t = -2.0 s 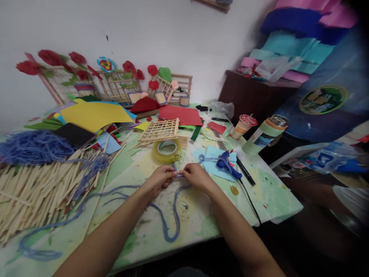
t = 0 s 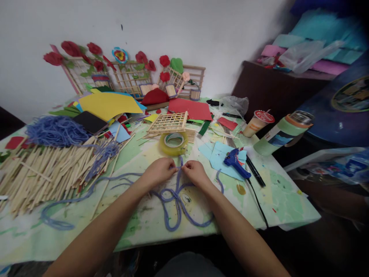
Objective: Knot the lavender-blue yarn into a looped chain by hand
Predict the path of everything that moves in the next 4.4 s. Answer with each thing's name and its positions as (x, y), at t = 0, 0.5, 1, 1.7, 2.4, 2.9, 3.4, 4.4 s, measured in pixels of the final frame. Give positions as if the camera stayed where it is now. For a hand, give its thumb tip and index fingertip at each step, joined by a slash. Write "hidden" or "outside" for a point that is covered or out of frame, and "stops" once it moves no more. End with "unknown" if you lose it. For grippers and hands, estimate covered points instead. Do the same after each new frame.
lavender-blue yarn strands: (178, 185) (177, 191) (178, 192) (177, 193) (177, 193) (176, 193) (178, 191) (183, 174)
left hand: (180, 171)/(177, 171) (189, 176)/(182, 182) (184, 165)/(181, 167) (183, 167)/(180, 166) (183, 168)/(181, 166) (181, 164)/(178, 162) stops
right hand: (183, 168)/(184, 172) (183, 164)/(188, 169) (183, 166)/(186, 172) (181, 169)/(179, 178) (180, 171)/(180, 178) (181, 172)/(187, 179) (183, 166)/(183, 173) (219, 147)/(222, 143)

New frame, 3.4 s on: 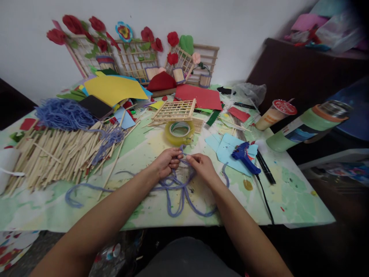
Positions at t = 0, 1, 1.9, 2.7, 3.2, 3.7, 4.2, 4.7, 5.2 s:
lavender-blue yarn strands: (182, 182) (187, 165) (188, 174) (194, 183) (188, 172) (188, 172) (186, 174) stops
left hand: (184, 154)/(179, 153) (184, 154)/(181, 151) (189, 161)/(187, 158) (197, 174)/(194, 180) (189, 155)/(187, 153) (189, 155)/(188, 156) (189, 158)/(186, 160) (188, 159)/(186, 162) (189, 158)/(186, 157)
right hand: (188, 156)/(188, 164) (228, 139)/(233, 135) (188, 156)/(192, 164) (191, 159)/(191, 161) (189, 156)/(193, 159) (187, 156)/(191, 160) (187, 159)/(190, 162) (188, 156)/(189, 166) (184, 164)/(188, 172)

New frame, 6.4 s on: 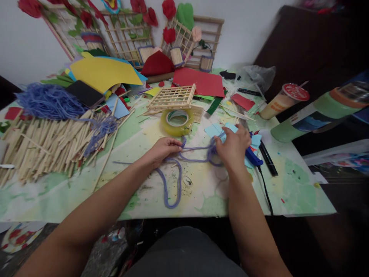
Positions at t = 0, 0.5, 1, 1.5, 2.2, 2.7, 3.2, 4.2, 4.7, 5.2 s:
lavender-blue yarn strands: (190, 157) (182, 159) (182, 159) (182, 160) (189, 156) (185, 156) (185, 158) (182, 158) (189, 157) (205, 153)
left hand: (183, 150)/(182, 146) (185, 153)/(185, 147) (184, 155)/(185, 148) (184, 156)/(186, 149) (197, 173)/(194, 175) (183, 150)/(186, 142) (184, 156)/(187, 146) (187, 149)/(184, 146) (187, 152)/(184, 144) (184, 149)/(182, 142)
right hand: (216, 135)/(222, 129) (186, 149)/(185, 144) (186, 151)/(186, 158) (185, 152)/(187, 158) (187, 149)/(188, 157) (187, 148)/(190, 154) (186, 150)/(188, 155) (181, 160)/(191, 167) (191, 146)/(194, 144) (291, 131)/(313, 127)

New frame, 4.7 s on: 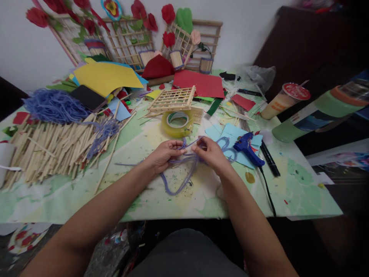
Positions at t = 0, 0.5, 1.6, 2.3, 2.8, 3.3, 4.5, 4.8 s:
lavender-blue yarn strands: (189, 158) (205, 153) (192, 154) stops
left hand: (187, 153)/(184, 145) (185, 150)/(183, 143) (182, 149)/(183, 145) (177, 146)/(180, 138) (176, 148)/(182, 138) (176, 148)/(181, 138) (175, 149)/(173, 141) (175, 148)/(172, 142)
right hand: (192, 147)/(195, 145) (291, 131)/(314, 126) (183, 132)/(179, 127) (183, 134)/(182, 126) (188, 129)/(183, 130) unknown

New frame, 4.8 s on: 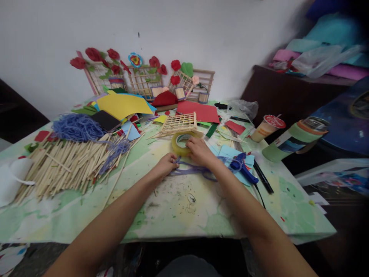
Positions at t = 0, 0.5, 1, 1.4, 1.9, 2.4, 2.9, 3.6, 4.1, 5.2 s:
lavender-blue yarn strands: (193, 170) (182, 170) (182, 174) (182, 174) (188, 172) (199, 170) (184, 173) (179, 176) (177, 188) (179, 181)
left hand: (180, 166)/(177, 160) (183, 166)/(179, 161) (183, 170)/(178, 166) (180, 173)/(178, 169) (177, 175)/(178, 174) (177, 175)/(179, 174) (179, 170)/(176, 167) stops
right hand: (189, 154)/(186, 147) (183, 164)/(183, 162) (186, 167)/(185, 169) (187, 168)/(183, 166) (203, 172)/(198, 160) (249, 161)/(253, 148) (191, 188)/(190, 189) (184, 174)/(182, 174) (179, 176)/(182, 181) (178, 164)/(180, 169)

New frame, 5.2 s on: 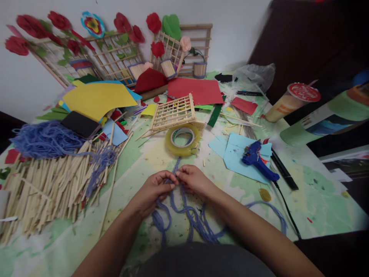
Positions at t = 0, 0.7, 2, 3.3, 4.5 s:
lavender-blue yarn strands: (180, 196) (176, 191) (178, 194) (175, 193) (180, 206)
left hand: (177, 185)/(175, 182) (168, 178)/(169, 179) (177, 172)/(176, 165) (182, 173)/(180, 171) (177, 183)/(177, 179)
right hand: (176, 173)/(180, 180) (177, 169)/(183, 177) (179, 174)/(182, 180) (174, 201)/(177, 200) (183, 178)/(183, 179)

